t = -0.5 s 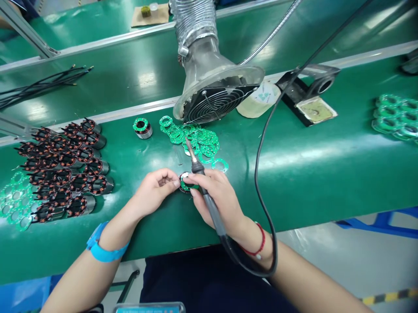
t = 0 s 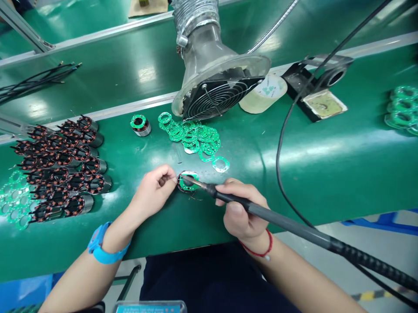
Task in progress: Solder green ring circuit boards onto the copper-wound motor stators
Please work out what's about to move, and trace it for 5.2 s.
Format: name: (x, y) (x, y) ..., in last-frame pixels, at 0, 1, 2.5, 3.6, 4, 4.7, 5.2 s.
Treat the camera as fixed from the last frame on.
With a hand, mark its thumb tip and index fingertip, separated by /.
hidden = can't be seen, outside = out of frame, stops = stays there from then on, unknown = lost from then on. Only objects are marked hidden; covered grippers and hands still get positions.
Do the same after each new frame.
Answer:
soldering iron: (255, 210) (210, 190) (216, 193) (251, 206) (214, 192) (200, 188) (203, 202)
right hand: (226, 202)/(215, 189) (197, 189)/(188, 169) (201, 189)/(194, 171) (228, 200)/(215, 190) (199, 189)/(196, 169) (183, 190)/(181, 169) (192, 194)/(179, 180)

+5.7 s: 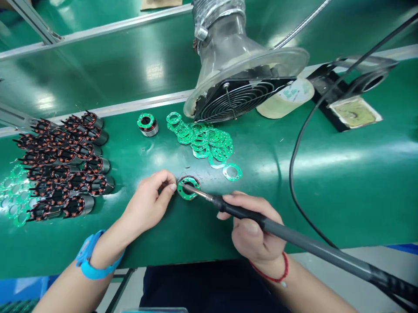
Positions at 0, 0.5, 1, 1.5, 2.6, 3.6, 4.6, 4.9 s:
soldering iron: (268, 225) (263, 223) (216, 196) (210, 206) (203, 197) (245, 202) (296, 138) (311, 155)
stator with green ring board: (188, 188) (183, 187) (174, 202) (182, 239) (200, 224) (154, 137) (104, 83) (104, 83)
stator with green ring board: (148, 124) (148, 124) (148, 124) (148, 124) (148, 124) (139, 116) (84, 74) (84, 74)
left hand: (173, 185)/(174, 191) (173, 184)/(173, 190) (173, 187)/(174, 183) (188, 194)/(186, 174) (184, 196)/(183, 171) (153, 143)/(152, 124) (74, 130)/(73, 118) (108, 143)/(105, 141)
right hand: (238, 218)/(220, 198) (233, 216)/(227, 197) (193, 193)/(198, 168) (192, 193)/(193, 177) (187, 189)/(189, 172) (226, 191)/(235, 170) (278, 129)/(274, 116) (294, 138)/(284, 125)

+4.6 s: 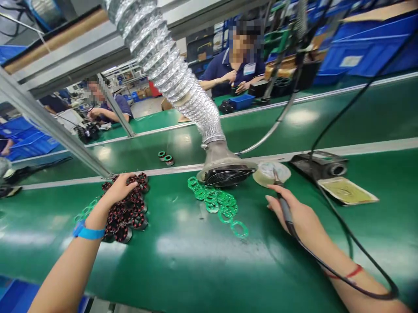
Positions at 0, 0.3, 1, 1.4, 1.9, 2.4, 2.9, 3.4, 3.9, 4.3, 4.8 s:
soldering iron: (284, 207) (294, 222) (236, 236) (226, 237) (288, 275) (284, 270) (284, 278) (266, 267) (257, 255) (229, 252) (243, 249)
copper-wound stator: hidden (138, 191) (189, 227) (197, 237) (206, 235) (208, 235) (209, 236) (208, 234) (210, 245) (213, 247) (216, 242)
green ring circuit board: (239, 230) (239, 230) (239, 230) (239, 230) (239, 230) (239, 230) (239, 230) (239, 230) (227, 238) (217, 246) (227, 239)
left hand: (138, 182)/(137, 175) (152, 192)/(149, 190) (190, 237)/(191, 218) (198, 245)/(204, 228) (210, 247)/(212, 226) (211, 245)/(213, 224) (211, 246)/(216, 227) (212, 246)/(213, 226) (214, 258)/(212, 234) (208, 254)/(213, 236) (204, 245)/(206, 248)
right hand: (266, 198)/(265, 188) (273, 206)/(270, 196) (240, 242)/(224, 225) (226, 242)/(215, 221) (259, 258)/(255, 252) (256, 257)/(254, 252) (257, 262)/(251, 254) (248, 255)/(241, 238) (233, 239)/(236, 226) (214, 255)/(215, 231) (227, 249)/(226, 225)

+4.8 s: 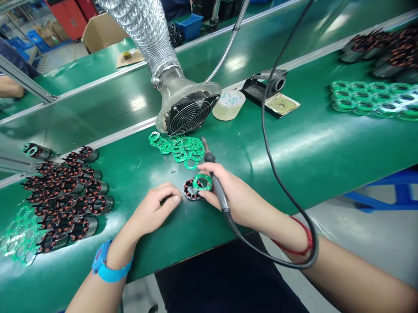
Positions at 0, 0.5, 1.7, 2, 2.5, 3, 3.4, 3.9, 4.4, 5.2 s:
soldering iron: (217, 184) (204, 188) (210, 190) (193, 188) (197, 186) (203, 199) (238, 189) (236, 191) (194, 192) (200, 201)
copper-wound stator: (192, 190) (189, 185) (187, 188) (181, 188) (187, 188) (185, 186) (185, 187) stops
green ring circuit board: (202, 182) (189, 182) (186, 187) (181, 187) (187, 187) (185, 185) (185, 186) (185, 186) (184, 187) (184, 189)
left hand: (181, 197)/(183, 200) (181, 191)/(183, 177) (189, 194)/(189, 173) (172, 196)/(174, 183) (180, 187)/(175, 185) (175, 184)/(175, 190) (171, 184)/(172, 190) (171, 185)/(172, 190) (171, 183)/(173, 187) (175, 187)/(176, 191)
right hand: (203, 191)/(198, 169) (190, 190)/(188, 171) (200, 191)/(194, 173) (188, 193)/(176, 177) (180, 201)/(179, 174) (192, 192)/(182, 182) (217, 188)/(206, 179) (219, 190)/(207, 187) (191, 193)/(177, 177) (189, 198)/(177, 183)

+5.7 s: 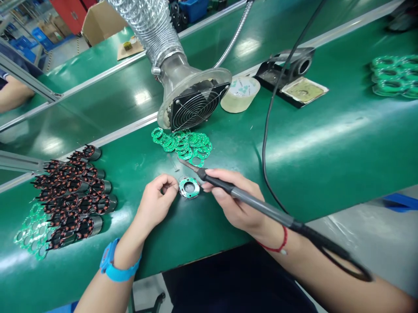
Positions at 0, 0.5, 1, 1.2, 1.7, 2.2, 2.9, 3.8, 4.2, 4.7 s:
soldering iron: (236, 192) (245, 196) (202, 193) (204, 192) (204, 186) (210, 202) (251, 198) (214, 186) (213, 196) (205, 190)
left hand: (175, 187)/(176, 191) (174, 188)/(176, 193) (174, 187)/(174, 194) (176, 188)/(178, 185) (180, 188)/(181, 193) (181, 186)/(181, 190) (178, 182)/(178, 188) (189, 195)/(186, 174) (195, 195)/(194, 176) (186, 197)/(183, 181)
right hand: (212, 188)/(205, 175) (220, 196)/(209, 190) (197, 194)/(180, 180) (196, 194)/(181, 175) (187, 194)/(186, 171) (197, 195)/(185, 185) (222, 194)/(214, 188) (197, 188)/(194, 167) (199, 189)/(193, 173) (188, 191)/(186, 174)

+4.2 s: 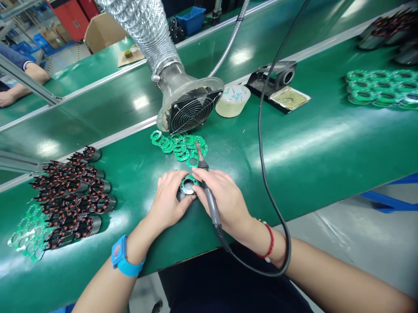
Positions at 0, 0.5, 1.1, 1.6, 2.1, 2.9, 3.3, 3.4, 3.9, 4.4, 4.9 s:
soldering iron: (209, 193) (201, 188) (204, 189) (244, 195) (244, 195) (202, 188) (206, 187) (218, 184) (230, 188) (206, 165) (206, 182)
copper-wound stator: (188, 187) (184, 187) (185, 185) (188, 186) (188, 186) (189, 184) (192, 185) (192, 187) (109, 155) stops
green ring circuit board: (189, 184) (186, 184) (187, 183) (188, 184) (188, 184) (189, 183) (191, 183) (191, 184) (106, 152) stops
copper-wound stator: hidden hidden hidden hidden hidden hidden hidden hidden (85, 190) (148, 181) (161, 183)
green ring circuit board: (193, 162) (193, 162) (193, 162) (193, 162) (193, 162) (193, 162) (193, 162) (193, 162) (193, 162) (193, 162) (189, 178)
left hand: (192, 193)/(191, 176) (184, 195)/(181, 181) (187, 197)/(180, 174) (178, 178)/(176, 182) (178, 178)/(176, 183) (174, 190)/(179, 180) (183, 195)/(180, 174) (189, 196)/(185, 173) (120, 182)/(103, 179) (165, 200)/(165, 183) (163, 190)/(161, 176)
right hand: (195, 187)/(190, 171) (185, 190)/(183, 173) (189, 188)/(187, 169) (221, 190)/(213, 181) (218, 189)/(212, 185) (188, 192)/(184, 171) (193, 190)/(191, 167) (200, 186)/(201, 162) (211, 181)/(209, 164) (197, 174)/(194, 157) (199, 182)/(191, 172)

